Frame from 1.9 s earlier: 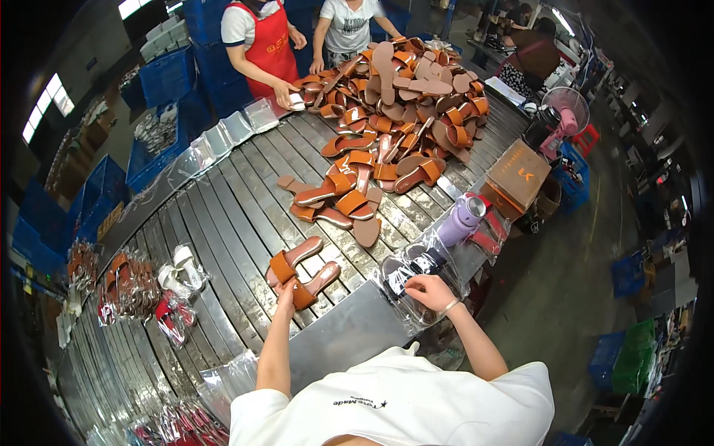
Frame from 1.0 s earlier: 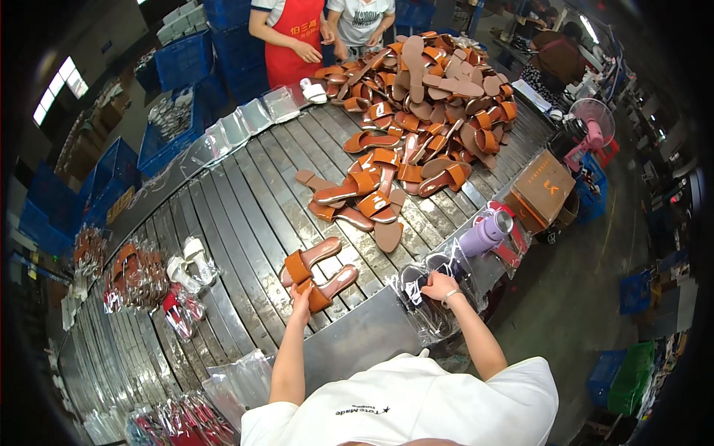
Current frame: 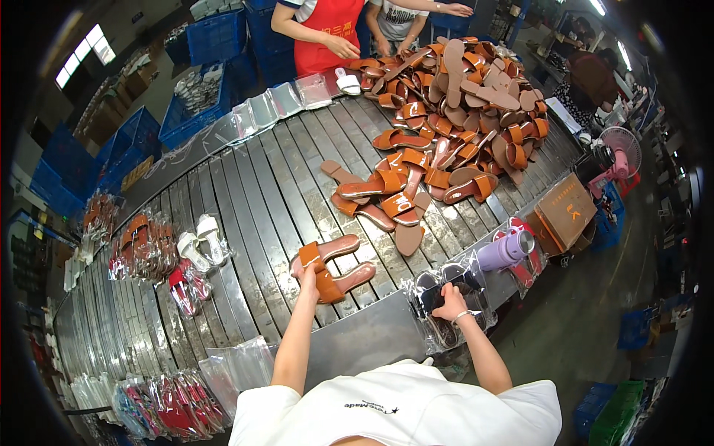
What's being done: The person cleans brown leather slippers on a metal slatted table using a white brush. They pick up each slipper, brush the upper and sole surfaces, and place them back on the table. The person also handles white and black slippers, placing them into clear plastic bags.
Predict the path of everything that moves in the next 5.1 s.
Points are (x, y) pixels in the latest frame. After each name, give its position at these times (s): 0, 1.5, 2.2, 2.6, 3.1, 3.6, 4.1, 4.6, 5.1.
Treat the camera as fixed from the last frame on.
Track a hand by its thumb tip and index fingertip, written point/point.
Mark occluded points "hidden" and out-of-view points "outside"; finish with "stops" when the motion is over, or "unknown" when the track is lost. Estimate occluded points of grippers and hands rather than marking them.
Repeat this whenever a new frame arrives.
bundle of white plastic strands: hidden hidden (367, 141) (286, 270) (319, 318) (294, 285) (305, 265) (320, 282) (311, 281)
left hand: (316, 264)/(318, 263) (319, 272)/(316, 269) (282, 287)/(278, 281) (283, 245)/(289, 240) (331, 315)/(337, 318) (295, 272)/(298, 272) (308, 267)/(307, 267) (323, 293)/(322, 289) (322, 290)/(323, 290)
right hand: (435, 313)/(446, 294) (389, 240)/(389, 241) (349, 144)/(364, 147) (320, 296)/(314, 278) (329, 268)/(326, 268) (337, 245)/(339, 246) (328, 260)/(326, 261) (349, 290)/(352, 292) (343, 288)/(337, 289)

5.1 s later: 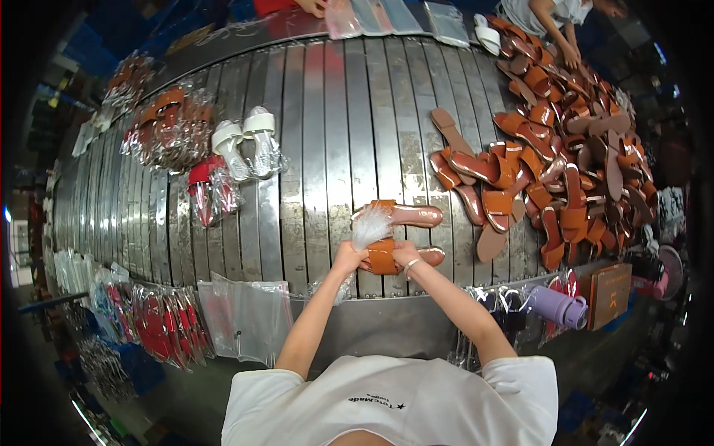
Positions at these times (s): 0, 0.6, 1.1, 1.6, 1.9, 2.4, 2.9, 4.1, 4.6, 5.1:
bundle of white plastic strands: (361, 235) (366, 238) (261, 105) (458, 186) (448, 190) (373, 162) (350, 276) (364, 274) (396, 284) (378, 319)
brown leather slipper: (398, 215) (398, 215) (320, 84) (354, 72) (354, 72) hidden hidden hidden hidden hidden
brown leather slipper: (397, 256) (400, 256) (326, 75) (328, 80) (328, 80) hidden hidden hidden hidden hidden
brown leather slipper: (477, 166) (477, 166) (479, 172) (429, 292) (419, 308) (419, 308) (419, 308) (419, 308) (403, 316) (411, 319)
brown leather slipper: hidden hidden hidden hidden hidden (521, 155) (371, 291) (380, 340) stops
brown leather slipper: hidden (498, 201) (498, 201) (498, 201) (490, 189) (490, 196) stops
brown leather slipper: (451, 134) (451, 134) (451, 134) (451, 134) (448, 144) (424, 130) stops
brown leather slipper: (459, 187) (459, 187) (459, 187) (459, 187) (438, 163) (417, 174) stops
left hand: (370, 251)/(371, 251) (369, 251)/(370, 251) (290, 103)/(291, 99) (448, 182)/(458, 181) (437, 182)/(452, 181) (374, 174)/(380, 167) (366, 288)/(357, 277) (368, 291)/(370, 287) (390, 300)/(387, 296) (363, 321)/(368, 317)
right hand: (391, 255)/(385, 254) (388, 257)/(383, 257) (492, 170)/(512, 170) (442, 296)/(447, 268) (500, 215)/(505, 212) (515, 157)/(520, 157) (395, 314)/(401, 287) (460, 316)/(456, 306) (404, 313)/(400, 306) (384, 359)/(384, 360)

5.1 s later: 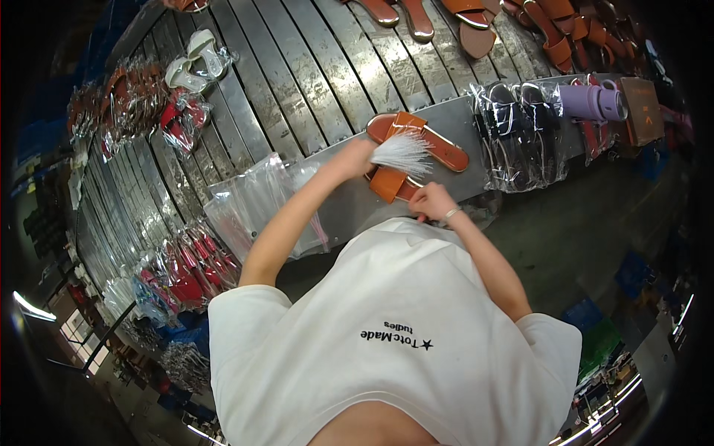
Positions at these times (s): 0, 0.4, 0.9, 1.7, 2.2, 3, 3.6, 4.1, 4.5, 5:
bundle of white plastic strands: (387, 155) (383, 149) (383, 152) (381, 160) (213, 37) (424, 1) (382, 49) (322, 41) outside (344, 9)
brown leather slipper: (422, 140) (422, 140) (422, 140) (422, 140) (284, 22) outside outside outside outside hidden
brown leather slipper: (399, 187) (405, 187) (403, 188) (405, 192) (293, 33) hidden hidden outside stops
brown leather slipper: (416, 18) (416, 18) (416, 18) (416, 18) (416, 18) (419, 35) (424, 93) (415, 132) stops
brown leather slipper: (477, 37) (477, 37) (477, 37) (477, 37) (477, 37) (483, 32) (416, 182) (408, 182) stops
brown leather slipper: (376, 10) (376, 10) (376, 10) (376, 10) (376, 10) (376, 10) (376, 10) (376, 10) (422, 9) outside
brown leather slipper: hidden hidden hidden hidden hidden hidden hidden outside outside (222, 14)
left hand: (371, 162)/(375, 157) (383, 168)/(382, 165) (384, 170)/(383, 168) (380, 176)/(380, 171) (241, 31)/(241, 36) (406, 8)/outside (387, 58)/(386, 66) (331, 43)/(331, 45) outside (362, 12)/(371, 21)
right hand: (414, 204)/(415, 205) (395, 179)/(391, 176) (397, 182)/(392, 176) (395, 189)/(390, 178) (426, 26)/(440, 21) (485, 49)/(497, 29) (394, 162)/(383, 152) outside outside outside

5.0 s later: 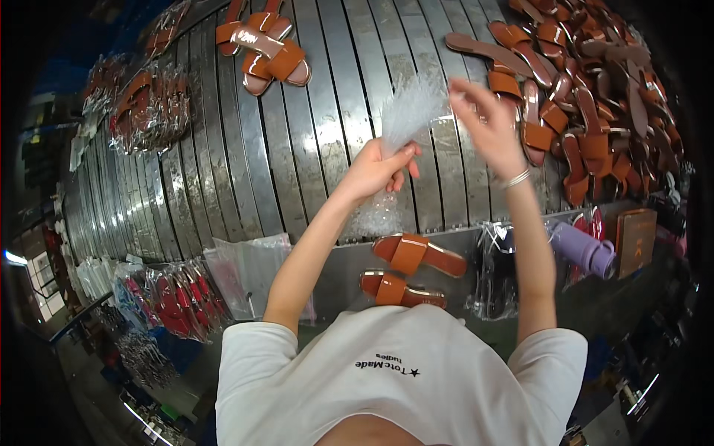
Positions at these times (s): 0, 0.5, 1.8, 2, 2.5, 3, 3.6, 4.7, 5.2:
bundle of white plastic strands: (399, 134) (383, 225) (354, 234) (364, 242) (357, 243) (359, 242) (323, 245) (451, 224) (417, 237)
brown leather slipper: (419, 255) (419, 255) (409, 241) (414, 238) (414, 238) (414, 238) (394, 249) hidden hidden
brown leather slipper: (402, 291) (402, 291) (402, 291) (398, 287) (396, 278) (402, 285) (395, 282) hidden hidden
brown leather slipper: hidden hidden hidden hidden hidden hidden hidden (563, 126) (550, 156)
left hand: (416, 148)/(420, 156) (386, 240)/(385, 237) (348, 249)/(344, 246) (357, 263)/(358, 256) (366, 263)/(364, 260) (376, 262)/(373, 259) (341, 252)/(338, 243) (433, 230)/(442, 220) (403, 244)/(405, 236)
right hand: (453, 97)/(452, 78) (555, 242)/(549, 233) (419, 276)/(421, 272) (392, 281)/(393, 280) (375, 260)/(372, 256) (383, 272)/(378, 267) (442, 261)/(436, 248) (566, 125)/(584, 128) (579, 165)/(582, 154)

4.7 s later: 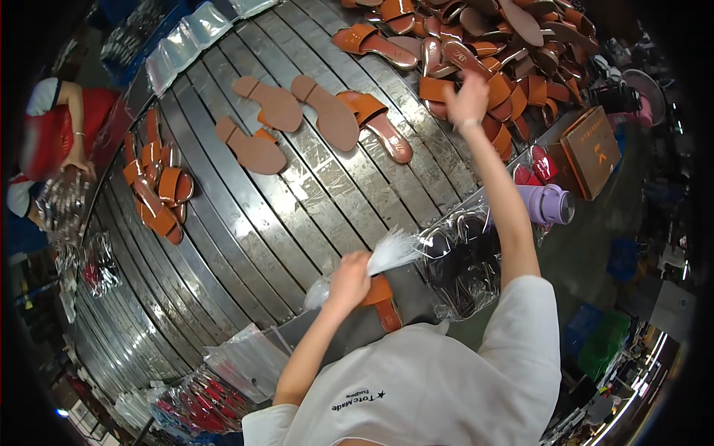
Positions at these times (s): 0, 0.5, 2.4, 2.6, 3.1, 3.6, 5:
bundle of white plastic strands: (377, 258) (359, 279) (352, 248) (346, 288) (353, 287) (353, 287) (154, 257)
brown leather slipper: (382, 301) (384, 305) (364, 317) (365, 320) (361, 317) (361, 318) hidden
brown leather slipper: (448, 94) (430, 146) (375, 275) (385, 283) (385, 283) (385, 283) hidden
brown leather slipper: hidden hidden (485, 137) (485, 137) (485, 137) (485, 137) (478, 120)
left hand: (362, 271)/(367, 258) (349, 291)/(348, 283) (342, 269)/(339, 265) (332, 299)/(333, 292) (347, 307)/(349, 304) (348, 307)/(350, 304) (169, 252)/(170, 241)
right hand: (450, 92)/(469, 82) (465, 136)/(460, 125) (388, 284)/(386, 283) (384, 328)/(384, 329) (360, 313)/(356, 310) (361, 315)/(359, 316) (488, 122)/(506, 126)

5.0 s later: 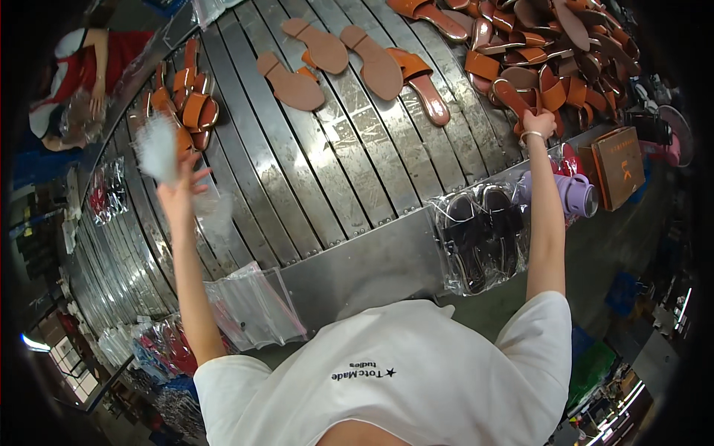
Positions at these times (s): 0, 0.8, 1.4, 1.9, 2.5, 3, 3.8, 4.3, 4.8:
bundle of white plastic strands: (168, 164) (365, 218) (348, 254) (316, 252) (333, 252) (348, 231) (351, 259) (347, 260) (345, 263)
brown leather slipper: (422, 85) (427, 75) (414, 116) (374, 263) (379, 265) (381, 253) stops
brown leather slipper: (519, 106) (370, 261) (374, 293) (373, 299) (373, 299) (373, 299) (372, 300) (376, 298) (378, 294)
left hand: (186, 160)/(189, 152) (357, 231)/(355, 219) (349, 274)/(351, 269) (326, 265)/(332, 262) (342, 266)/(341, 259) (353, 249)/(353, 245) (340, 280)/(340, 274) (355, 280)/(355, 277) (356, 279)/(357, 277)
right hand: (528, 110)/(544, 119) (430, 101)/(455, 88) (413, 153)/(432, 129) (397, 260)/(393, 249) (458, 188)/(445, 179) (382, 250)/(377, 245) (398, 292)/(399, 290) (376, 283)/(371, 282) (379, 284)/(375, 283)

